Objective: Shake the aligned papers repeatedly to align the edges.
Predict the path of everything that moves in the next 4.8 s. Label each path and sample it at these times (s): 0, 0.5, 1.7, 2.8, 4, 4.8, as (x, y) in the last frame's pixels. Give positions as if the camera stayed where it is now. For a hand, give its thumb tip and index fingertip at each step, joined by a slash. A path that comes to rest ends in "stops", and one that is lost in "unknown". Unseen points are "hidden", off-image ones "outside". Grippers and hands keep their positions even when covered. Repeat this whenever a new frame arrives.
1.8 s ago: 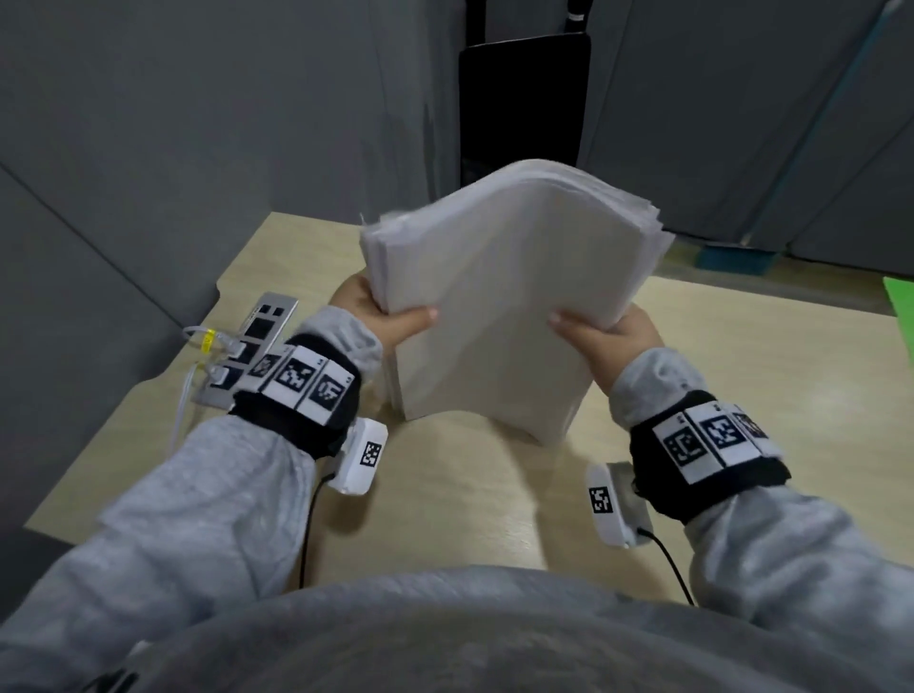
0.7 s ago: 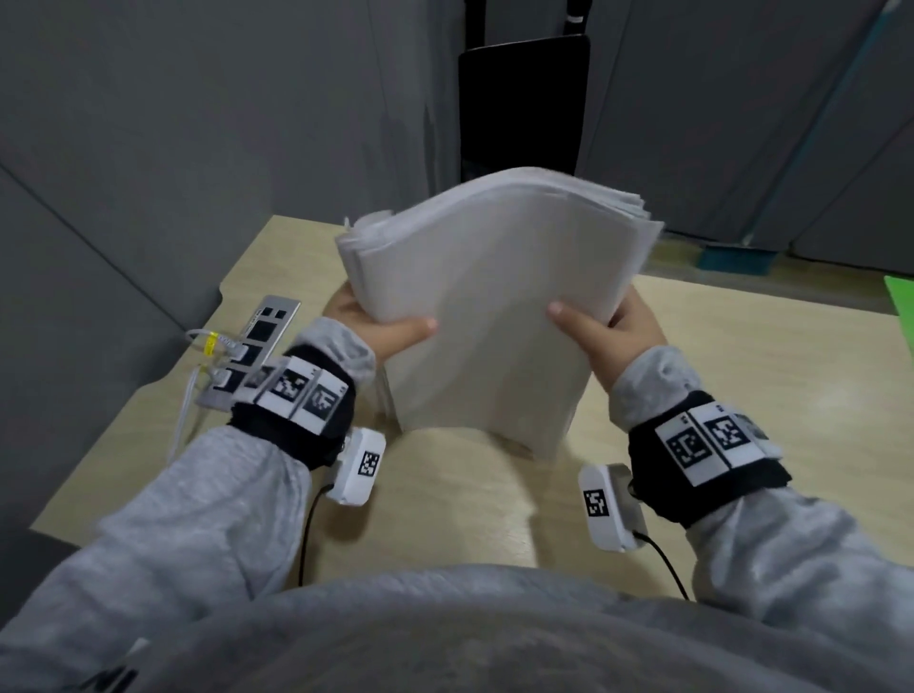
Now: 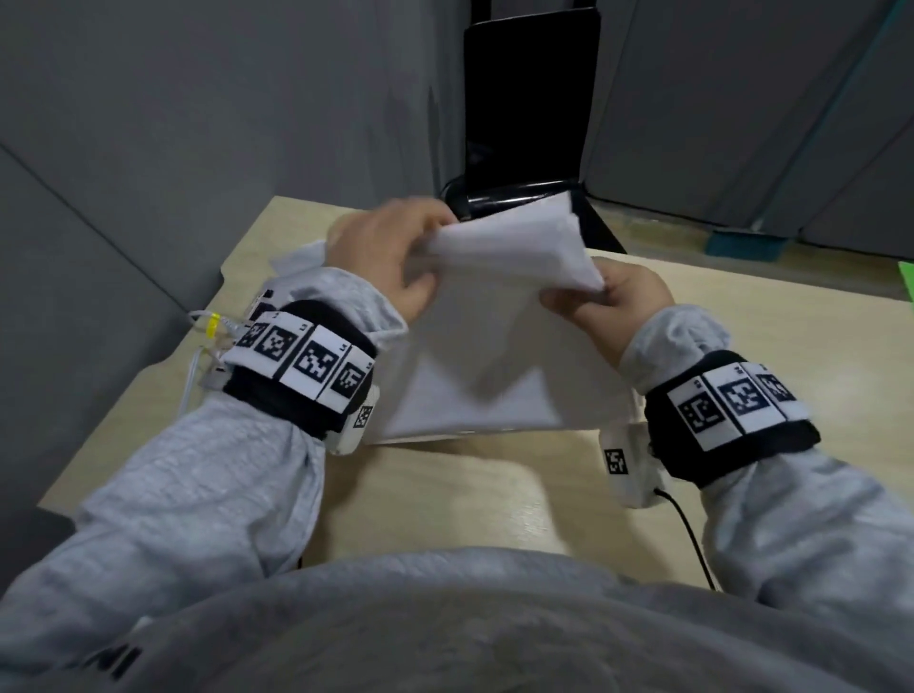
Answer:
stack of white papers: (478, 329) (480, 301) (486, 299) (488, 325) (483, 337) (466, 288)
left hand: (438, 277)/(450, 223) (370, 292)/(346, 285) (380, 306)/(332, 301) (379, 303)/(350, 288) (439, 265)/(468, 252) (395, 245)/(360, 208)
right hand: (543, 291)/(544, 290) (593, 293)/(599, 288) (583, 317)/(596, 308) (606, 308)/(623, 293) (516, 283)/(492, 221) (549, 255)/(559, 228)

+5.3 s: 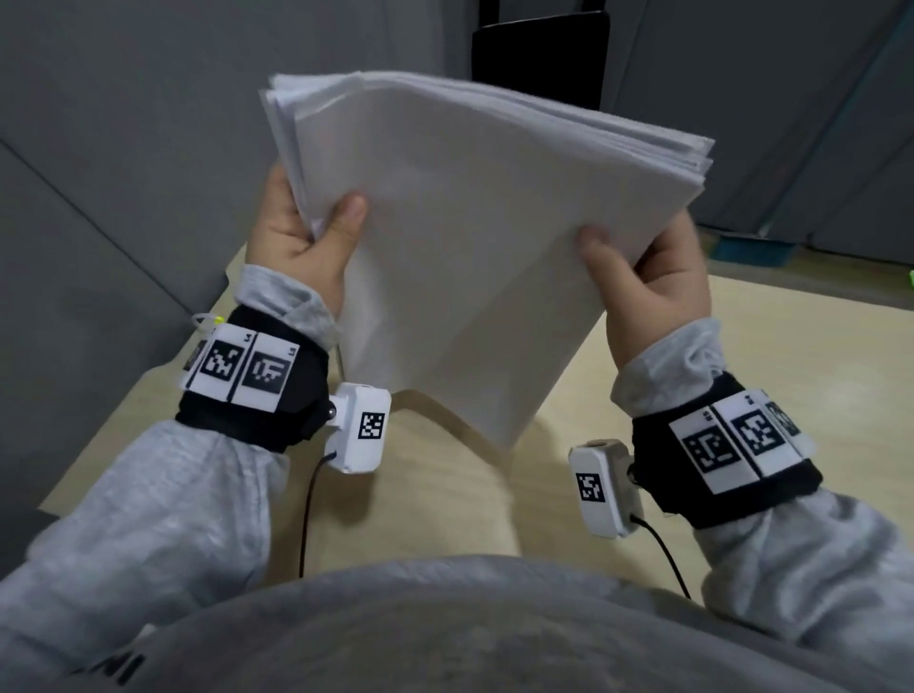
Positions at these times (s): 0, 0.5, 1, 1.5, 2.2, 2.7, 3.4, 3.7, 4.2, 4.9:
stack of white papers: (474, 243) (488, 217) (511, 266) (498, 273) (480, 292) (473, 289) (466, 282) stops
left hand: (358, 196)/(330, 152) (356, 188)/(332, 145) (432, 247)/(411, 206) (422, 249)/(406, 264) (392, 212)/(399, 198) (345, 207)/(348, 194) (351, 205)/(311, 186) (362, 163)/(312, 186) (362, 158)/(310, 169) (356, 183)/(310, 177)
right hand: (583, 233)/(606, 196) (516, 376)/(536, 375) (556, 308)/(560, 309) (574, 252)/(576, 245) (595, 222)/(577, 193) (597, 219)/(578, 193) (598, 214)/(579, 190) (597, 212)/(578, 189) (590, 221)/(570, 198) (584, 225)/(565, 200)

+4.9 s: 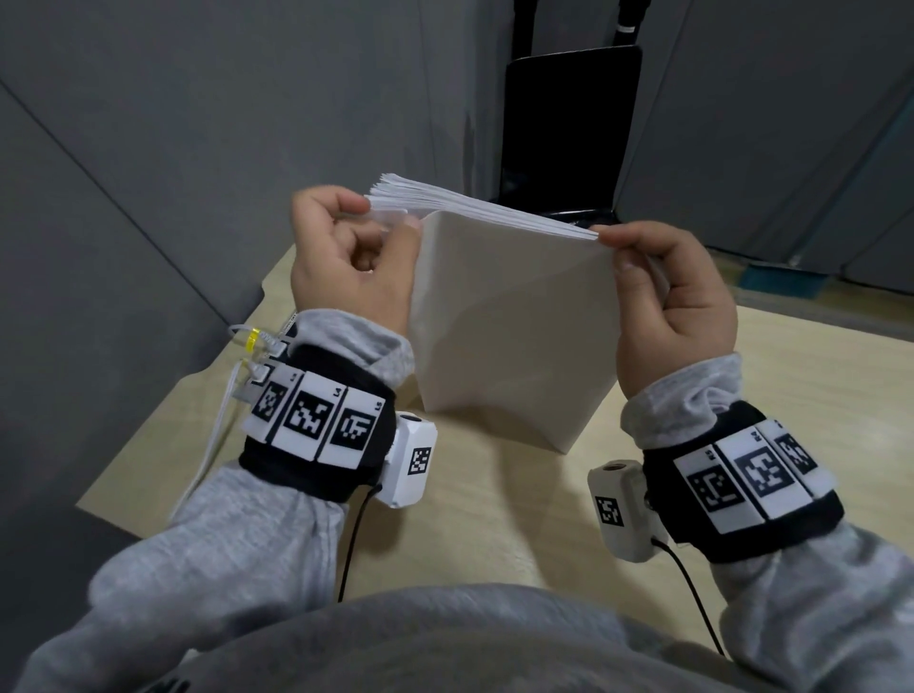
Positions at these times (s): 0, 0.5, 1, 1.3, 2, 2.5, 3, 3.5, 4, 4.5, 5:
stack of white papers: (514, 309) (513, 311) (504, 311) (504, 310) (502, 322) (502, 300) (544, 319) (527, 322) (506, 345) (507, 296) (521, 304)
left hand: (408, 214)/(365, 207) (448, 218)/(373, 200) (364, 229)/(370, 198) (394, 256)/(367, 225) (368, 261)/(352, 245) (350, 250)/(342, 234) (334, 246)/(347, 251) (438, 267)/(436, 263) (423, 248)/(418, 245) (420, 224)/(397, 222) (425, 275)/(415, 235)
right hand: (627, 260)/(610, 236) (625, 264)/(609, 240) (634, 256)/(615, 237) (636, 252)/(616, 232) (650, 256)/(631, 228) (597, 258)/(606, 258) (645, 255)/(639, 265) (595, 262)/(594, 255) (589, 265)/(590, 266) (587, 267)/(603, 237) (601, 267)/(611, 261)

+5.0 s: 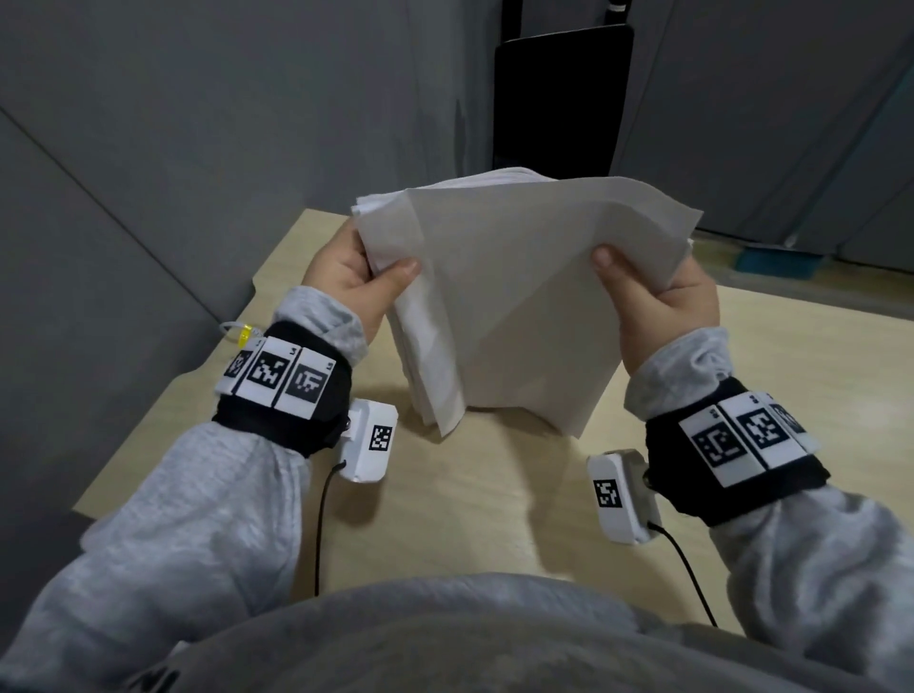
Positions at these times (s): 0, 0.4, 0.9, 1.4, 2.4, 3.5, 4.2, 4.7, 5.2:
stack of white papers: (514, 293) (509, 297) (513, 293) (513, 286) (514, 298) (504, 429) stops
left hand: (416, 266)/(404, 225) (442, 326)/(407, 316) (444, 366)/(407, 370) (450, 316)/(411, 327) (431, 252)/(425, 198) (492, 421)/(481, 367) (473, 457)/(444, 374) (466, 498)/(452, 390) (446, 483)/(437, 366)
right hand: (595, 252)/(604, 246) (563, 302)/(574, 307) (545, 380)/(568, 383) (548, 360)/(561, 360) (608, 226)/(657, 162) (567, 406)/(579, 393) (547, 402)/(567, 366) (491, 532)/(512, 420) (491, 528)/(518, 418)

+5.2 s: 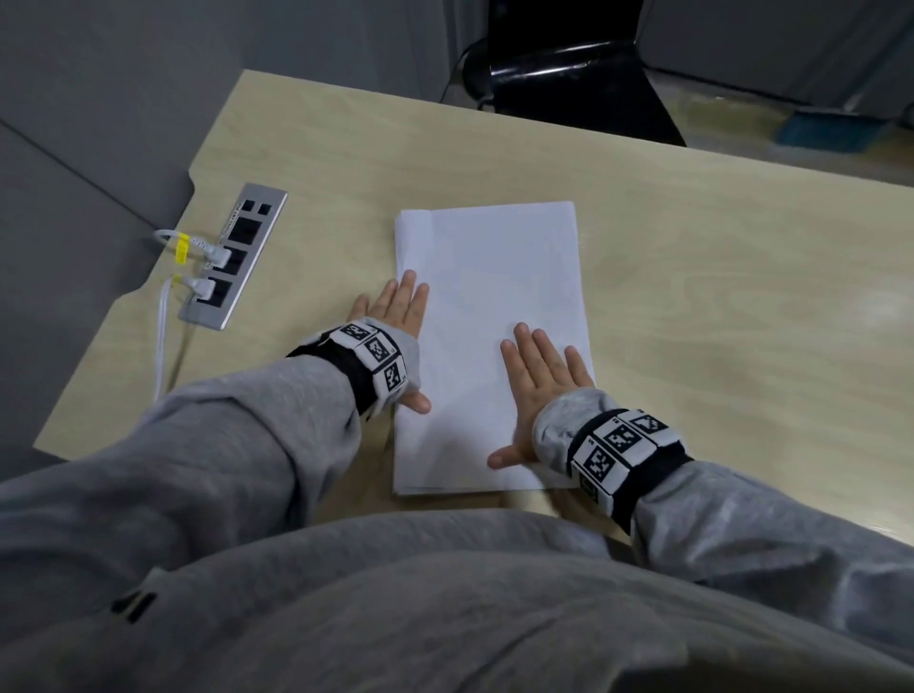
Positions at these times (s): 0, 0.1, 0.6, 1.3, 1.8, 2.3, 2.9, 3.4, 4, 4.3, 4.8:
stack of white papers: (491, 347) (491, 346) (489, 342) (491, 350) (510, 95) (513, 115) (486, 173) (482, 285) (489, 177) (493, 200) (487, 242)
left hand: (434, 411)/(418, 278) (430, 403)/(415, 277) (414, 323)/(399, 313) (430, 326)/(409, 303) (383, 149)/(367, 94) (389, 103)/(373, 104) (387, 187)/(359, 208) (414, 188)/(436, 181) (307, 145)/(263, 108) (312, 151)/(280, 115) (366, 259)/(324, 254)
right hand: (482, 458)/(514, 338) (487, 413)/(539, 320) (543, 349)/(590, 331) (587, 366)/(599, 357) (625, 162)/(623, 150) (620, 127)/(629, 132) (578, 180)/(627, 117) (548, 223)/(524, 211) (648, 178)/(656, 192) (644, 216)/(658, 212) (608, 260)/(618, 249)

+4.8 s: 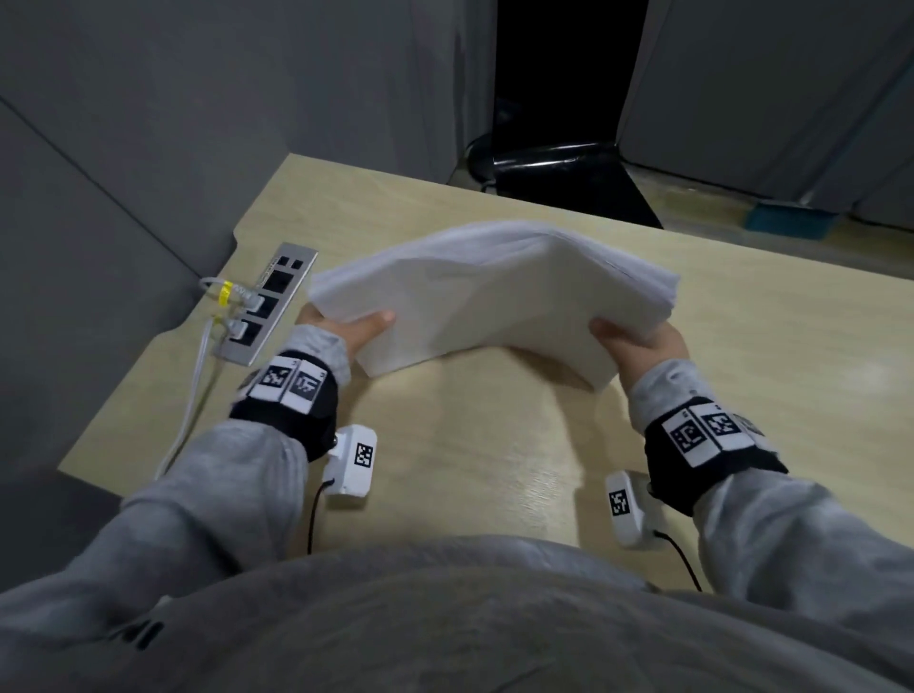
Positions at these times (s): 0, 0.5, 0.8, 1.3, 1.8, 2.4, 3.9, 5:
stack of white papers: (493, 296) (500, 298) (499, 295) (487, 282) (479, 303) (519, 233) (521, 253) (501, 288)
left hand: (391, 305)/(353, 301) (374, 298)/(339, 277) (384, 306)/(341, 289) (395, 246)/(375, 228) (447, 219)/(462, 217) (424, 168)/(402, 138) (454, 275)/(437, 266) (356, 271)/(337, 258)
right hand: (593, 313)/(601, 305) (620, 304)/(629, 297) (606, 310)/(617, 308) (604, 293)/(701, 221) (555, 274)/(538, 273) (583, 266)/(589, 267) (579, 281)/(586, 281) (607, 274)/(616, 273)

